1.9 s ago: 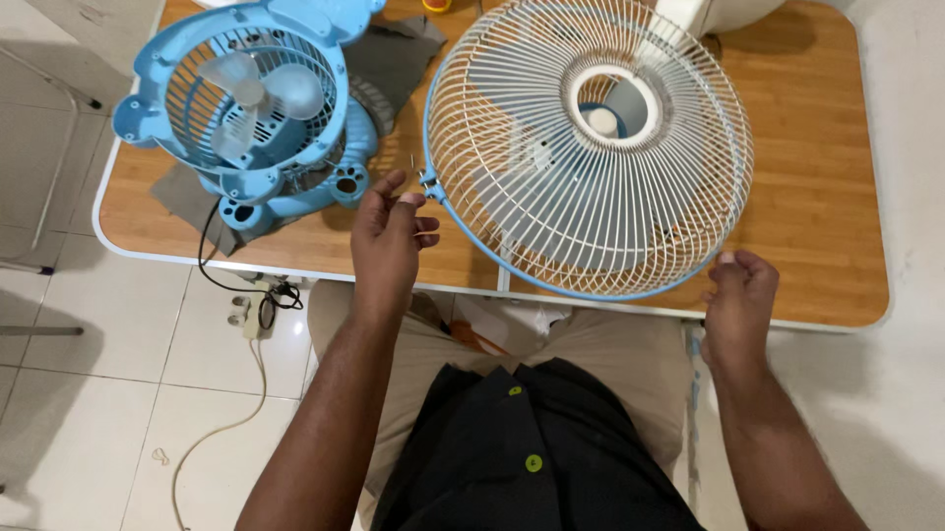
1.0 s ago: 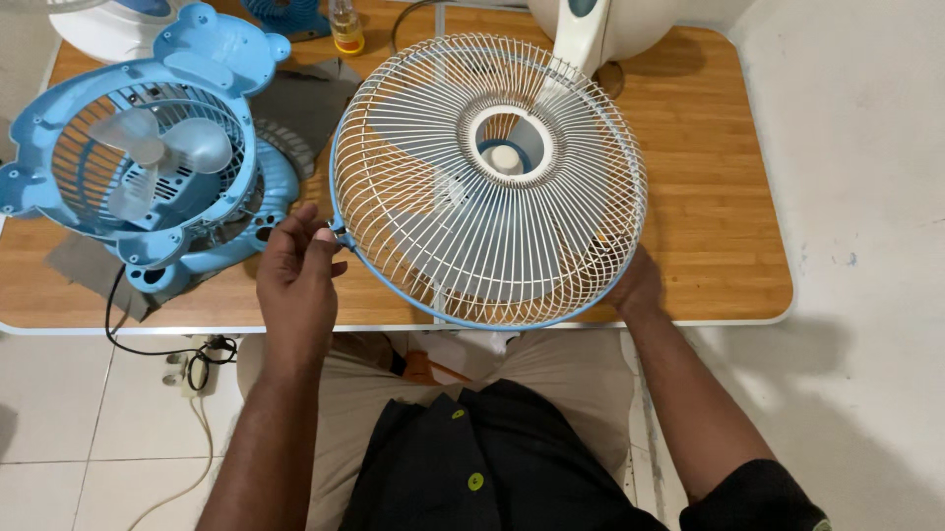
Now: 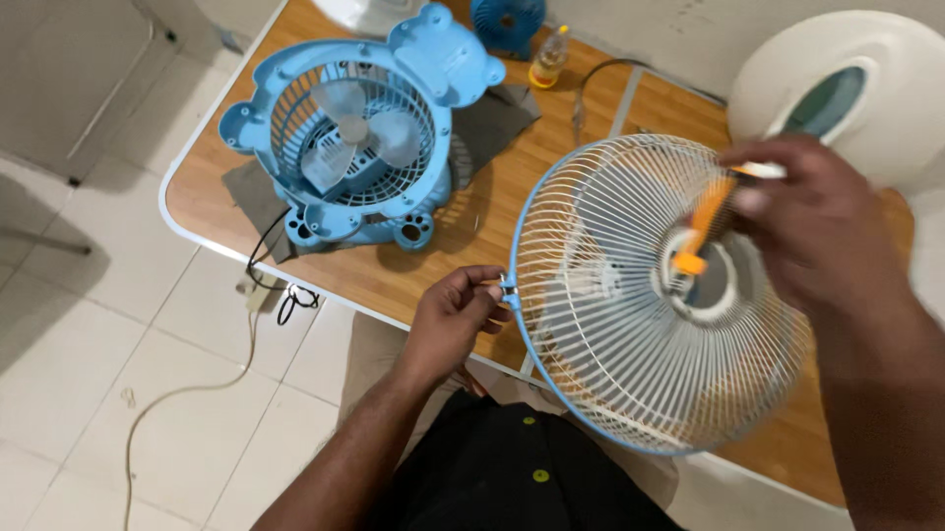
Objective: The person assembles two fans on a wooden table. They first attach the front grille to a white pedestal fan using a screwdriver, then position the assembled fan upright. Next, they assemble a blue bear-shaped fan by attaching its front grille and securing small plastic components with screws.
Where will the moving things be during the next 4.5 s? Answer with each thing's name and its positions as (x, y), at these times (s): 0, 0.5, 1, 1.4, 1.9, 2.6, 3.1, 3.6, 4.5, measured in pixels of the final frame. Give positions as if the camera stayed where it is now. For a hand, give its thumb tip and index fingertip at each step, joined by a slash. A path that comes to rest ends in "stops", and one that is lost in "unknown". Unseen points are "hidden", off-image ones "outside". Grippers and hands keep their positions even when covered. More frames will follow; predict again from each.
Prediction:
white pedestal fan with blue-rimmed grille: (672, 280) (648, 285) (652, 285) (651, 290) (654, 291) (656, 295) stops
orange and black screwdriver: (701, 233) (497, 229) (500, 233) (506, 238) (503, 241) (502, 238) (500, 239) (495, 244) (496, 245)
left hand: (495, 289)/(502, 274) (500, 312)/(509, 298) (504, 315)/(512, 298) (513, 336)/(512, 301) (510, 328)/(510, 298) (508, 328)/(509, 301) stops
right hand: (753, 204)/(734, 173) (492, 195)/(482, 179) (491, 200)/(487, 185) (495, 205)/(497, 197) (487, 215)/(495, 205) (478, 218)/(471, 201) (478, 215)/(475, 204) (474, 222)/(482, 216) (476, 215)/(477, 209)

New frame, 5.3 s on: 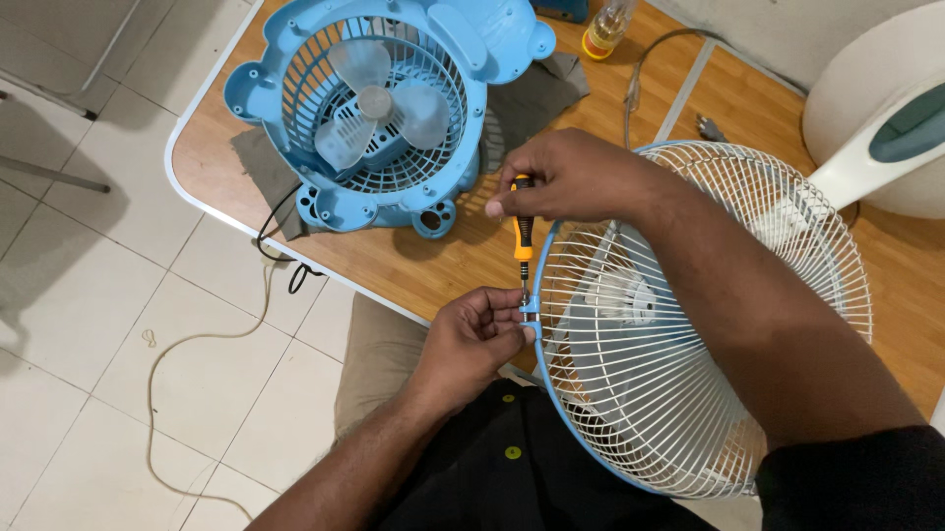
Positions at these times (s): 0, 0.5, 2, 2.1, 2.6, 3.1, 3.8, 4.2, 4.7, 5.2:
left hand: (527, 332)/(529, 301) (528, 329)/(528, 300) (525, 322)/(526, 298) (526, 321)/(527, 297) (526, 321)/(521, 301) (527, 321)/(522, 301) (522, 321)/(513, 297) (527, 320)/(513, 300) (525, 319)/(536, 310) (536, 332)/(543, 316)
right hand: (501, 211)/(510, 198) (491, 207)/(478, 195) (502, 203)/(502, 191) (495, 207)/(484, 185) (502, 207)/(475, 186) (501, 208)/(494, 195) (494, 209)/(487, 195) (500, 218)/(501, 210) (497, 213)/(488, 206) (502, 219)/(487, 208)

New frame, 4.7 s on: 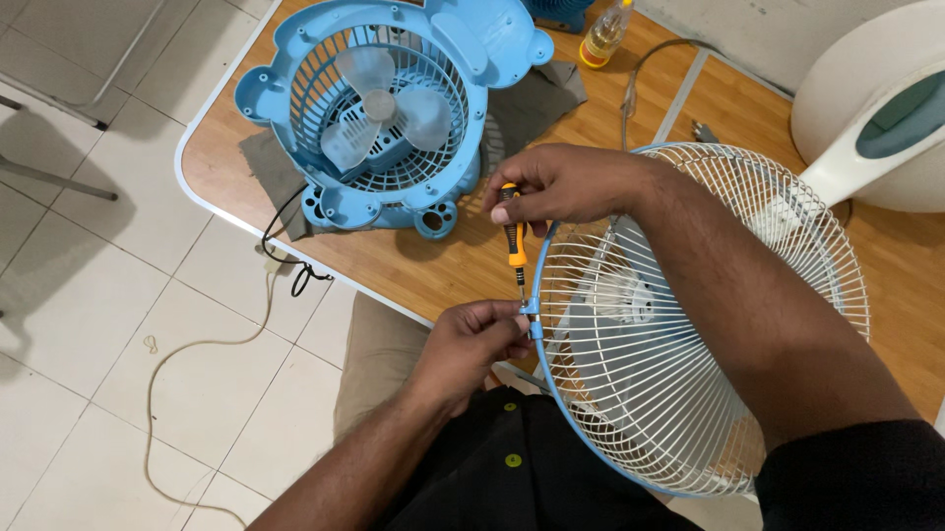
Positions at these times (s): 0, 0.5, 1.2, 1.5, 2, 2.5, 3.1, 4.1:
orange and black screwdriver: (515, 245) (517, 247) (521, 247) (515, 252) (520, 251) (518, 251) (724, 189) hidden
left hand: (525, 321)/(536, 312) (535, 333)/(542, 319) (537, 332)/(542, 323) (537, 337)/(541, 326) (538, 332)/(538, 327) (531, 335)/(532, 328) (513, 308)/(518, 291) (524, 304)/(506, 260)
right hand: (498, 217)/(489, 210) (502, 222)/(488, 212) (498, 225)/(519, 221) (501, 222)/(483, 207) (489, 222)/(511, 218) (491, 221)/(504, 219) (705, 125)/(687, 94) (767, 389)/(787, 368)

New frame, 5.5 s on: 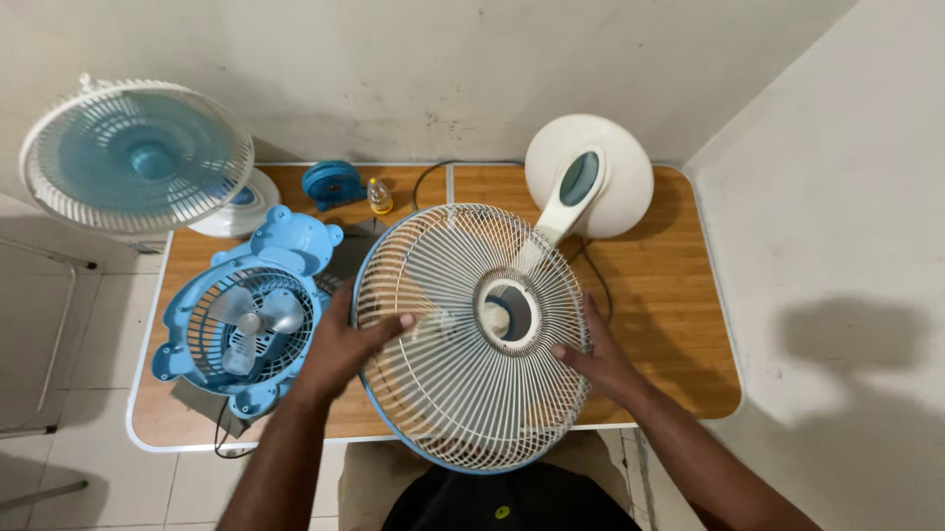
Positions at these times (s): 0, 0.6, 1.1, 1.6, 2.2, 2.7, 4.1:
white pedestal fan with blue-rimmed grille: (480, 317) (508, 253) (540, 209) (584, 151) (618, 143) (641, 135) (626, 158)
left hand: (407, 319)/(381, 280) (448, 177)/(422, 144) (532, 76)/(507, 45) outside (645, 31)/outside (672, 212)/(615, 71) (560, 235)/(508, 151)
right hand: (554, 345)/(580, 287) (582, 285)/(587, 259) (620, 257)/(566, 256) (659, 220)/(639, 170) (615, 255)/(708, 106) (627, 233)/(738, 98) (689, 169)/(785, 76)

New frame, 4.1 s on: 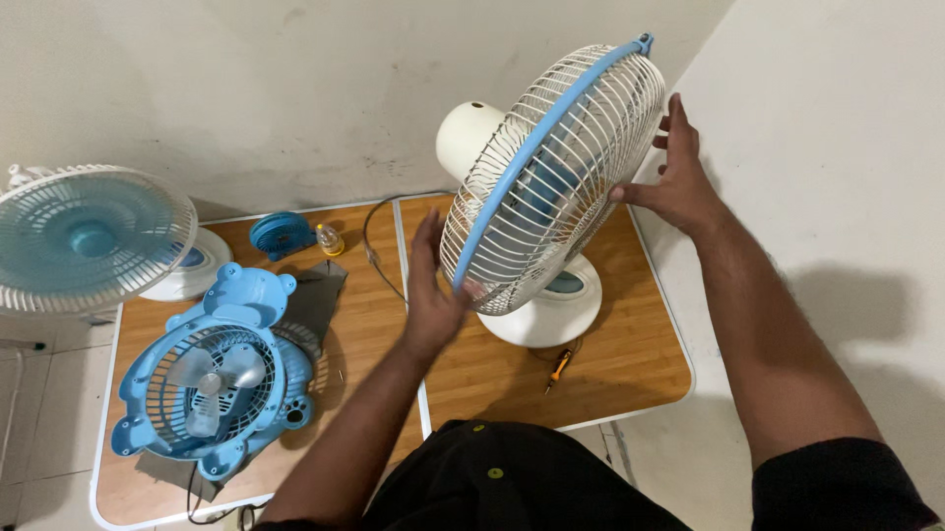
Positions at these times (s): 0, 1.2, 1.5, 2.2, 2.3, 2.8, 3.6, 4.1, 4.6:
white pedestal fan with blue-rimmed grille: (543, 192) (542, 174) (540, 202) (582, 249) (592, 262) (610, 279) (597, 216) (581, 202) (601, 218)
grey power cord with plug: (366, 243) (366, 243) (366, 243) (366, 243) (366, 243) (366, 243) (366, 243) (366, 243) (400, 296)
left hand: (484, 277)/(431, 202) (365, 149)/(415, 136) (369, 230)/(408, 191) (457, 326)/(456, 263) (474, 345)/(470, 270) (437, 355)/(442, 289) (506, 342)/(490, 328) (470, 319)/(449, 301) (446, 317)/(440, 295)
right hand: (606, 192)/(680, 96) (682, 189)/(673, 173) (684, 215)/(671, 175) (728, 225)/(682, 195) (731, 226)/(684, 200) (679, 262)/(646, 233) (527, 327)/(539, 289) (511, 315)/(542, 281) (511, 298)/(524, 284)

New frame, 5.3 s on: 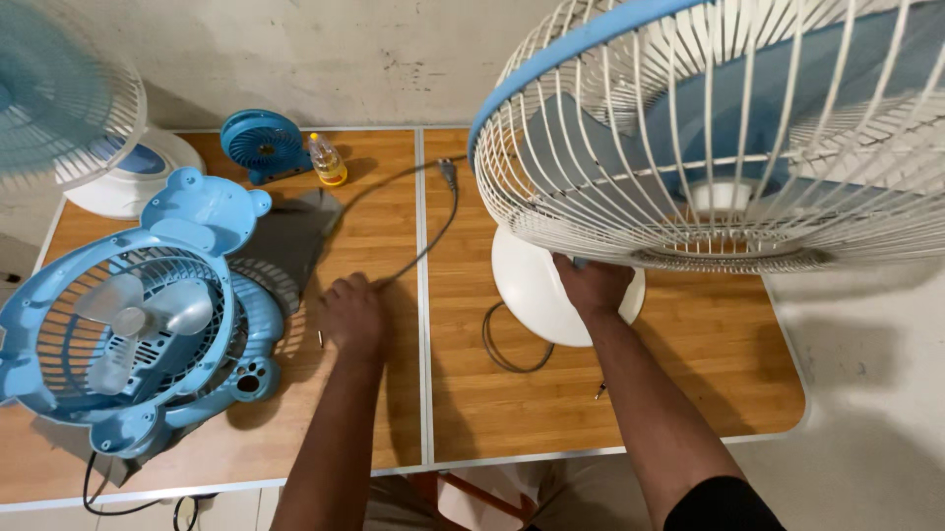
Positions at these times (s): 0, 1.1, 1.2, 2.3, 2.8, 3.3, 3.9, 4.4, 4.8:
white pedestal fan with blue-rimmed grille: (701, 162) (694, 158) (698, 160) (665, 172) (664, 156) (671, 155) (668, 149) (671, 139) (685, 116)
grey power cord with plug: (376, 273) (365, 237) (365, 229) (366, 262) (383, 264) stops
left hand: (370, 290)/(353, 280) (357, 242)/(349, 237) (356, 227)/(350, 219) (443, 282)/(436, 270) (512, 287)/(506, 296) (506, 287)/(502, 292) (505, 289)/(497, 296) (500, 292)/(504, 294) (522, 281)/(511, 284)
right hand: (556, 252)/(582, 230) (542, 251)/(565, 223) (541, 256)/(561, 226) (554, 308)/(603, 289) (597, 280)/(612, 282) (551, 296)/(609, 275) (591, 284)/(600, 292) stops

